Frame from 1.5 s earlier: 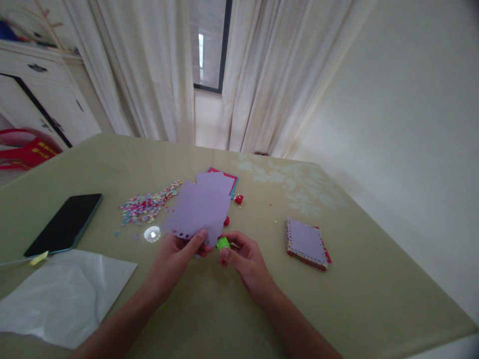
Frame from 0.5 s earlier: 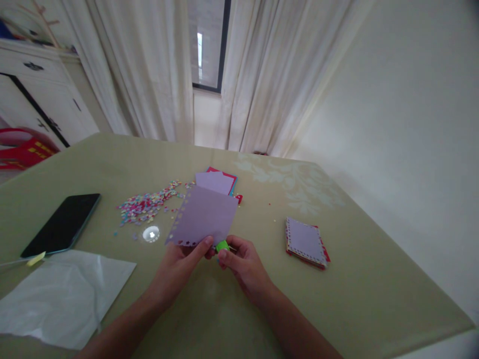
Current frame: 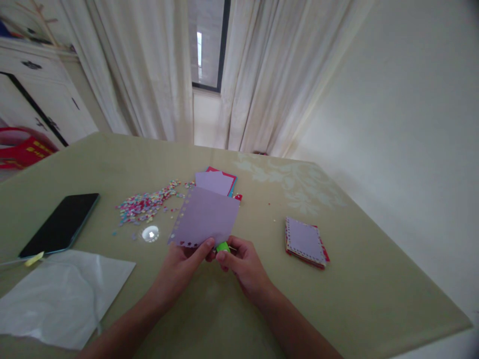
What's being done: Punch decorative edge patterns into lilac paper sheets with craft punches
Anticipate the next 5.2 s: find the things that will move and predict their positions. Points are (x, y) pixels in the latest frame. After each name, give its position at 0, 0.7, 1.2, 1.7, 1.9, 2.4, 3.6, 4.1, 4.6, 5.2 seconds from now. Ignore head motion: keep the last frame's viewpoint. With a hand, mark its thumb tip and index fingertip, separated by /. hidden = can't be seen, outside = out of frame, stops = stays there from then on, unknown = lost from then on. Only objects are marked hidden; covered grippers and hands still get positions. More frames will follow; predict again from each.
green craft punch: (222, 248) (222, 250) (244, 234) (243, 235) (243, 236) (241, 236) (237, 240) (235, 243) (236, 244) (246, 235)
left hand: (214, 239)/(211, 254) (213, 236)/(204, 256) (211, 237)/(207, 236) (205, 236)/(200, 236) (204, 233)/(203, 229) (199, 222)/(194, 229) (197, 227)/(192, 236) (202, 230)/(194, 240) (203, 229)/(197, 238) (195, 223)/(187, 232)
right hand: (215, 254)/(217, 255) (216, 256)/(215, 253) (246, 224)/(242, 230) (248, 225)/(241, 229) (247, 226)/(241, 230) (246, 229)/(237, 228) (225, 245)/(225, 242) (224, 247)/(230, 252) (223, 250)/(221, 249) (240, 238)/(239, 229)

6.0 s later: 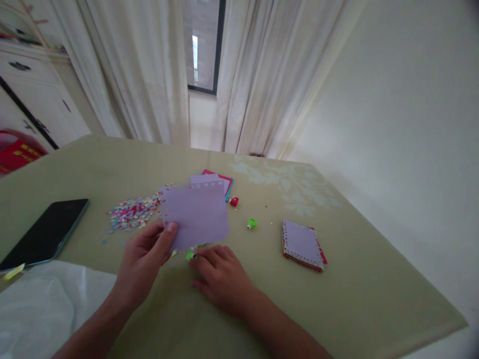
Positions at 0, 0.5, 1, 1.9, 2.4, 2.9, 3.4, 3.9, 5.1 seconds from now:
lilac paper sheet with punched edges: (195, 215) (191, 211) (195, 218) (203, 230) (194, 234) (195, 235) (197, 233) (198, 233) (202, 229)
green craft punch: (191, 256) (221, 246) (226, 250) (228, 251) (225, 248) (226, 249) (227, 249) (225, 249) (227, 254)
left hand: (177, 224)/(170, 239) (189, 231)/(183, 254) unknown
right hand: (189, 285)/(188, 263) (218, 249)/(216, 242) (215, 258)/(219, 247) (217, 255)/(219, 250) (219, 250)/(218, 249) (223, 244)/(222, 252) (221, 249)/(224, 254) (223, 246)/(222, 256) (213, 266)/(223, 262)

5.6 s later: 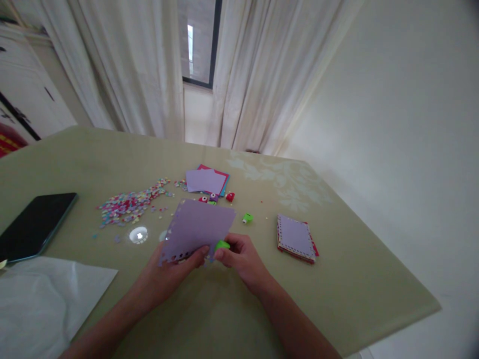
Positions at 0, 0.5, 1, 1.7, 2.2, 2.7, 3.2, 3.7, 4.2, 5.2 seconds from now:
lilac paper sheet with punched edges: (198, 227) (200, 223) (203, 228) (197, 219) (186, 208) (182, 204) (187, 207) (192, 212) (195, 218) (203, 221)
green craft punch: (222, 247) (218, 249) (216, 250) (211, 257) (235, 234) stops
green craft punch: hidden hidden hidden hidden (206, 240) (209, 251) (219, 243) (218, 238) (221, 238) (218, 243)
left hand: (206, 248)/(202, 255) (207, 244)/(200, 261) (209, 247)/(206, 257) (206, 242)/(198, 257) (197, 231)/(191, 254) (193, 225)/(189, 238) (198, 231)/(194, 248) (201, 236)/(195, 251) (205, 241)/(198, 258) (208, 247)/(201, 260)
right hand: (214, 254)/(214, 254) (210, 258)/(207, 258) (206, 260)/(205, 264) (203, 270)/(203, 268) (229, 234)/(229, 229) (203, 257)/(202, 249) (211, 242)/(217, 242) (218, 240)/(215, 233) (220, 238)/(222, 235) (217, 242)/(214, 246)

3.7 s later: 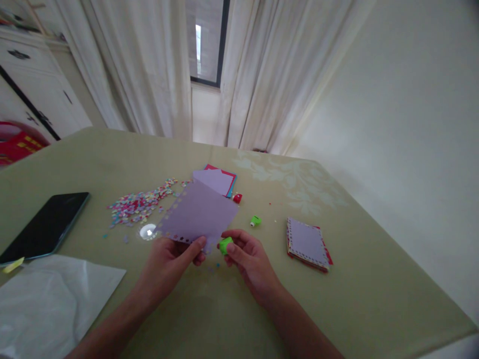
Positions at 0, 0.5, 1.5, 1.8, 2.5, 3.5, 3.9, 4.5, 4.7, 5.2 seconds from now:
lilac paper sheet with punched edges: (199, 214) (202, 221) (210, 224) (213, 221) (210, 222) (210, 225) (214, 226) stops
green craft punch: (226, 245) (229, 245) (225, 250) (226, 256) (231, 258) (227, 253) stops
left hand: (208, 240)/(202, 255) (212, 245)/(204, 262) (215, 251)/(208, 265) (215, 251)/(207, 263) (213, 256)/(202, 269) (214, 254)/(210, 267) (215, 254)/(211, 266) stops
right hand: (225, 245)/(222, 237) (228, 243)/(229, 238) (224, 247)/(222, 250) (226, 255)/(219, 247) (228, 262)/(224, 256) (227, 247)/(225, 258) (221, 252)/(225, 263) (220, 254)/(221, 264) (219, 255)/(219, 263) (215, 258)/(214, 258)

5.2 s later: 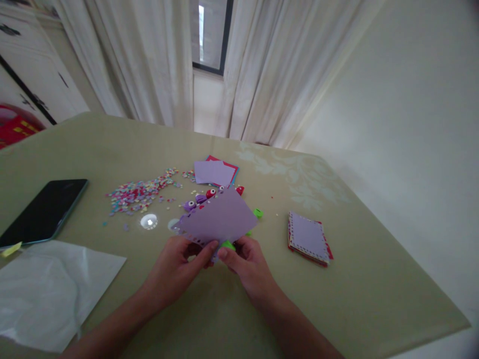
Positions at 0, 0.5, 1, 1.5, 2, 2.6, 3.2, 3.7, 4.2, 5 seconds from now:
lilac paper sheet with punched edges: (218, 219) (210, 215) (202, 208) (200, 209) (214, 218) (216, 217) (184, 199) (183, 192) (198, 197) (206, 204)
green craft punch: (228, 247) (234, 244) (223, 255) (216, 253) (221, 253) stops
purple craft punch: hidden hidden hidden hidden hidden hidden (214, 221) (214, 221) (231, 232) (240, 231)
left hand: (218, 244)/(215, 254) (213, 240)/(209, 252) (208, 235)/(202, 251) (207, 234)/(201, 251) (216, 244)/(210, 260) (218, 247)/(210, 262) (201, 226)/(195, 248) (196, 217)/(194, 224) (207, 221)/(199, 229) (211, 227)/(204, 229)
right hand: (218, 249)/(216, 249) (228, 242)/(226, 242) (209, 261)/(215, 249) (211, 258)/(209, 248) (230, 242)/(234, 249) (227, 252)/(224, 249) (230, 236)/(229, 243) (202, 246)/(208, 226) (204, 252)/(216, 238) (226, 235)/(233, 223)

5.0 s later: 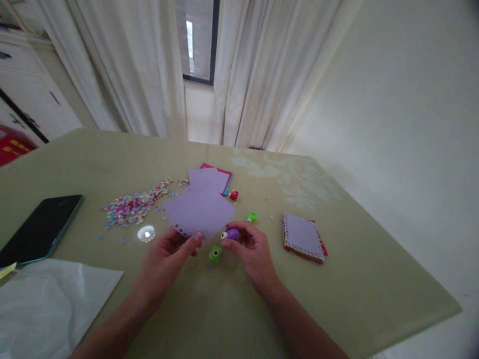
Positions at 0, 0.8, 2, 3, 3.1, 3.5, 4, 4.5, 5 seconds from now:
lilac paper sheet with punched edges: (200, 211) (197, 216) (197, 216) (205, 220) (204, 220) (201, 218) (197, 217) (179, 199) (190, 205)
purple craft punch: (231, 234) (232, 239) (221, 241) (219, 246) (219, 246) (218, 246) (229, 239) (221, 243) (221, 241)
left hand: (205, 233)/(199, 236) (204, 235)/(198, 246) (209, 241)/(200, 251) (213, 245)/(207, 254) (213, 244)/(206, 254) (211, 243)/(204, 252) (205, 240)/(196, 253) (188, 220)/(180, 235) (195, 226)/(189, 239)
right hand: (221, 240)/(227, 228) (235, 227)/(230, 228) (219, 251)/(221, 236) (217, 245)/(214, 246) (216, 245)/(213, 245) (218, 248)/(213, 242) (229, 229)/(225, 232) (218, 244)/(210, 235) (219, 227)/(219, 220)

